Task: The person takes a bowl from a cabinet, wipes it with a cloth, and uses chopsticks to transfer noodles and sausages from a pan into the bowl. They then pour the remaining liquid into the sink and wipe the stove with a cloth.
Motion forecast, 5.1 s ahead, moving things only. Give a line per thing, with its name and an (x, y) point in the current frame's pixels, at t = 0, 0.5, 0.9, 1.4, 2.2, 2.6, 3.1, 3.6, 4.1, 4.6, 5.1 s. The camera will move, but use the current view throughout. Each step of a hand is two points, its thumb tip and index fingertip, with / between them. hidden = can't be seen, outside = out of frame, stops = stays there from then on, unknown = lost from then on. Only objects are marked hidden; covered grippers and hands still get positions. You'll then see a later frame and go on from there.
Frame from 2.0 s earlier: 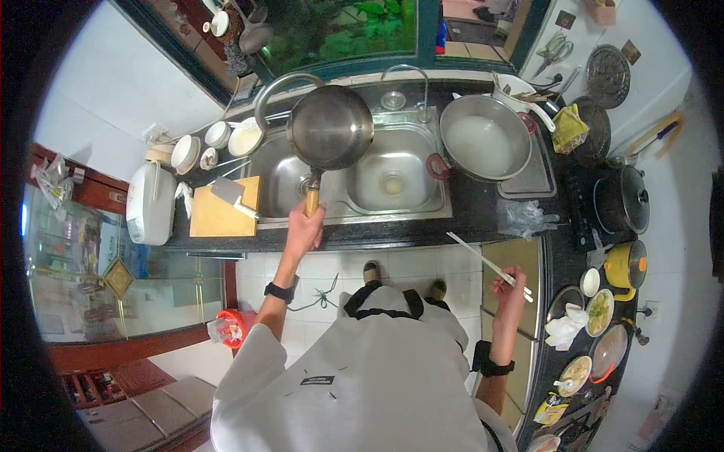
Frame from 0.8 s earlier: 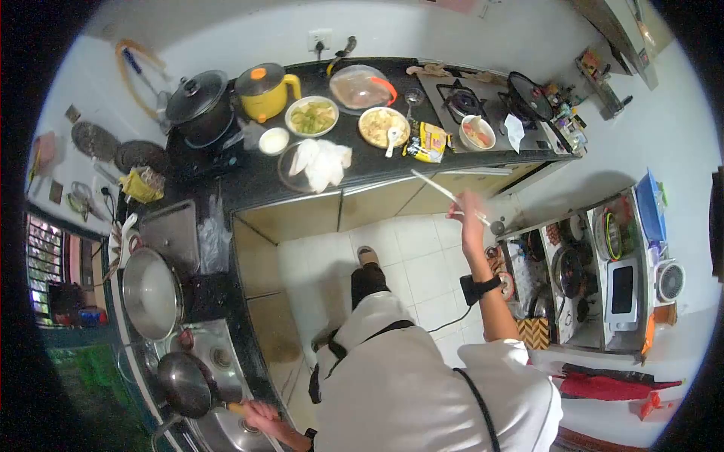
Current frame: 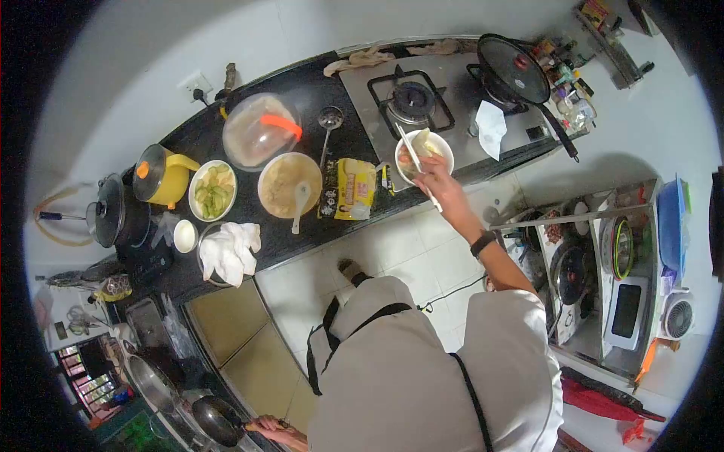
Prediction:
small dark saucepan with wooden handle: (218, 420) (220, 425) (218, 421) (210, 421) (195, 439) (185, 435) (178, 428) stops
thin gooseneck water tap: (158, 426) (158, 426) (158, 426) (158, 426) (158, 426) (140, 412) (142, 411) (143, 392) stops
left hand: (249, 424)/(263, 427) (254, 427)/(249, 418) (257, 429)/(255, 418) (255, 426)/(264, 429) (225, 446)/(230, 448) (211, 444)/(216, 446) (205, 437)/(209, 439) stops
right hand: (426, 185)/(420, 176) (424, 183)/(413, 171) (425, 182)/(414, 171) (333, 175)/(325, 167) (152, 429)/(154, 424) (143, 419)/(144, 418) (146, 415)/(148, 414) (156, 400)/(153, 397) stops

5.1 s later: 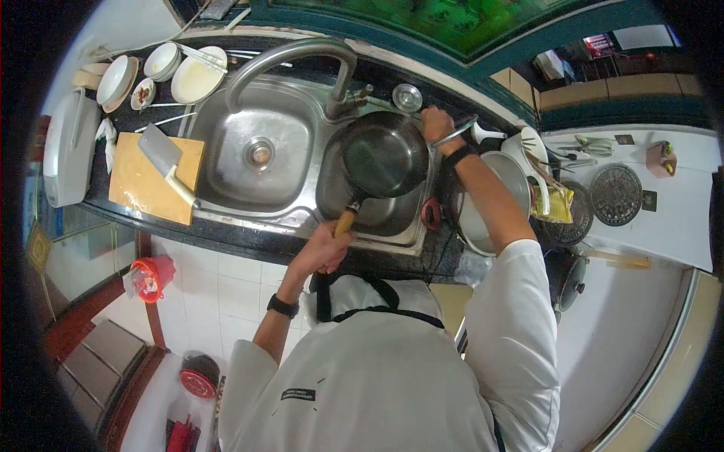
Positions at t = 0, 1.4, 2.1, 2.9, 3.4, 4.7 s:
small dark saucepan with wooden handle: (384, 156) (396, 161) (389, 169) (397, 168) (399, 173) (407, 174)
left hand: (356, 235)/(348, 239) (361, 242)/(354, 244) (358, 250)/(349, 254) (364, 245)/(353, 248) (369, 245)/(355, 252) (378, 253)/(373, 259)
right hand: (426, 122)/(426, 120) (432, 127)/(427, 124) (433, 132)/(427, 129) (491, 174)/(482, 167) (505, 238)/(484, 239) (587, 210)/(568, 222)

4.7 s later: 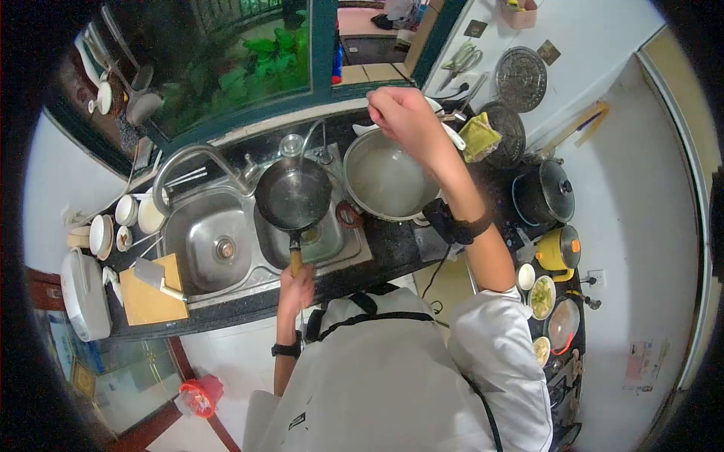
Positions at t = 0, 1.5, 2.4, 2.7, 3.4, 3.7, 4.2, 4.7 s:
small dark saucepan with wooden handle: (293, 195) (290, 196) (212, 263) (195, 272) (228, 249) (268, 217) (289, 204) (285, 201)
left hand: (310, 267)/(309, 274) (307, 266)/(302, 277) (257, 328)/(256, 338) (244, 331)/(244, 339) (267, 310)/(268, 316) (292, 286)/(292, 291) (303, 270)/(298, 278) (304, 269)/(303, 277)
right hand: (375, 100)/(379, 124) (363, 124)/(369, 147) (287, 170)/(284, 175) (282, 165)/(291, 177) (302, 187)/(300, 193) (327, 224)/(319, 218) (332, 244)/(328, 246) (333, 246)/(335, 249)

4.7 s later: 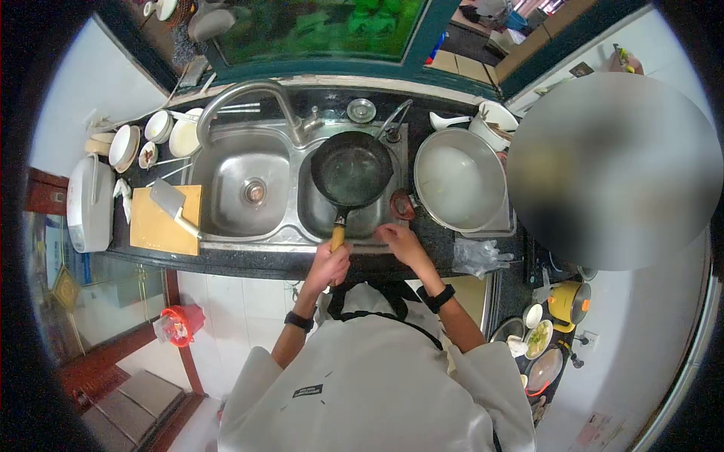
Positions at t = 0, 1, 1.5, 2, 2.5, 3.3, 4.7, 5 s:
small dark saucepan with wooden handle: (351, 171) (353, 171) (352, 172) (353, 173) (350, 173) (348, 176) (253, 209) (258, 207)
left hand: (349, 246)/(345, 254) (350, 248)/(348, 252) (353, 249)/(345, 256) (354, 250)/(347, 257) (352, 250)/(345, 256) (352, 250)/(344, 258) (280, 293)/(277, 302) (282, 291)/(278, 301)
right hand: (381, 229)/(380, 231) (383, 209)/(375, 210) (389, 205)/(385, 208) (385, 214)/(381, 215) (382, 220)/(383, 228) (386, 224)/(386, 233) (383, 125)/(388, 119) (378, 125)/(385, 113)

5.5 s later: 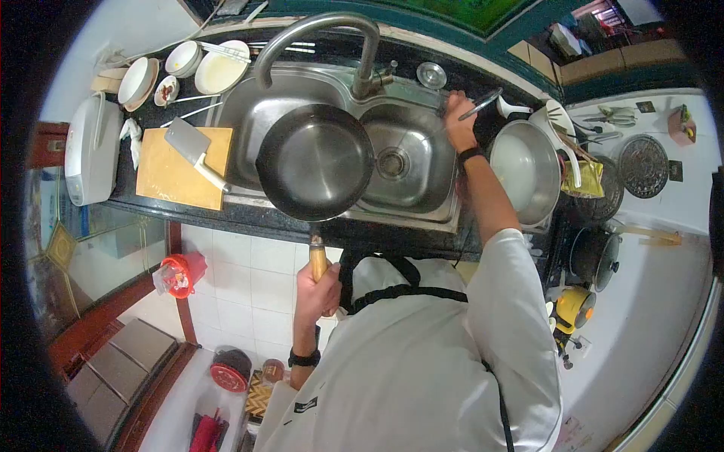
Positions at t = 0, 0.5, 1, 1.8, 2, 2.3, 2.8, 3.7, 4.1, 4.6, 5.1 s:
small dark saucepan with wooden handle: (315, 163) (303, 168) (323, 173) (458, 377) (455, 410) (456, 441) (473, 451) (494, 430) stops
white paper tissue: hidden hidden hidden (456, 443) (456, 443) (456, 443) (456, 443) (456, 442) (450, 447) (447, 441) (452, 429)
left hand: (337, 266)/(329, 276) (328, 266)/(323, 274) (325, 277)/(319, 286) (394, 396)/(387, 395) (402, 420)/(398, 419) (420, 444)/(419, 443) outside/(444, 451) (469, 442)/(465, 441) (471, 445)/(466, 442) (468, 443)/(467, 441) (467, 440)/(465, 438)
right hand: (451, 95)/(452, 96) (451, 94)/(452, 97) (424, 155)/(421, 152) (403, 400)/(399, 396) (384, 424)/(379, 419) (392, 440)/(387, 433) outside/(414, 449) (447, 446)/(455, 446) (444, 451)/(447, 450) (457, 442)/(455, 442) (461, 431)/(458, 431)

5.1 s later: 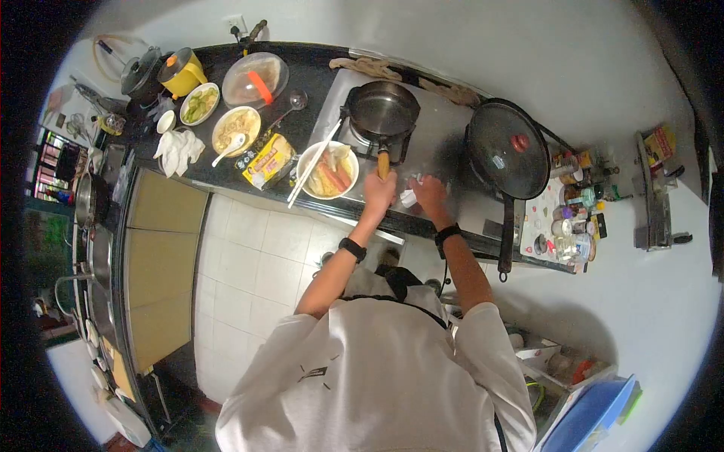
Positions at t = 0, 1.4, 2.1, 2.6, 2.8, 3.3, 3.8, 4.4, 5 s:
white paper tissue: (408, 197) (429, 192) (436, 193) (442, 195) stops
left hand: (394, 172)/(392, 176) (348, 238)/(350, 237) (331, 331)/(338, 328) (338, 334)/(333, 326) (339, 334)/(334, 327) (342, 336)/(337, 328) (344, 336)/(338, 327) (350, 337)/(338, 327) (346, 338)/(347, 331)
right hand: (409, 180)/(421, 183) (415, 180)/(422, 185) (428, 178)/(433, 178) (430, 183)/(435, 177) (430, 183)/(432, 177) (437, 180)/(436, 175) (433, 183)/(436, 176) stops

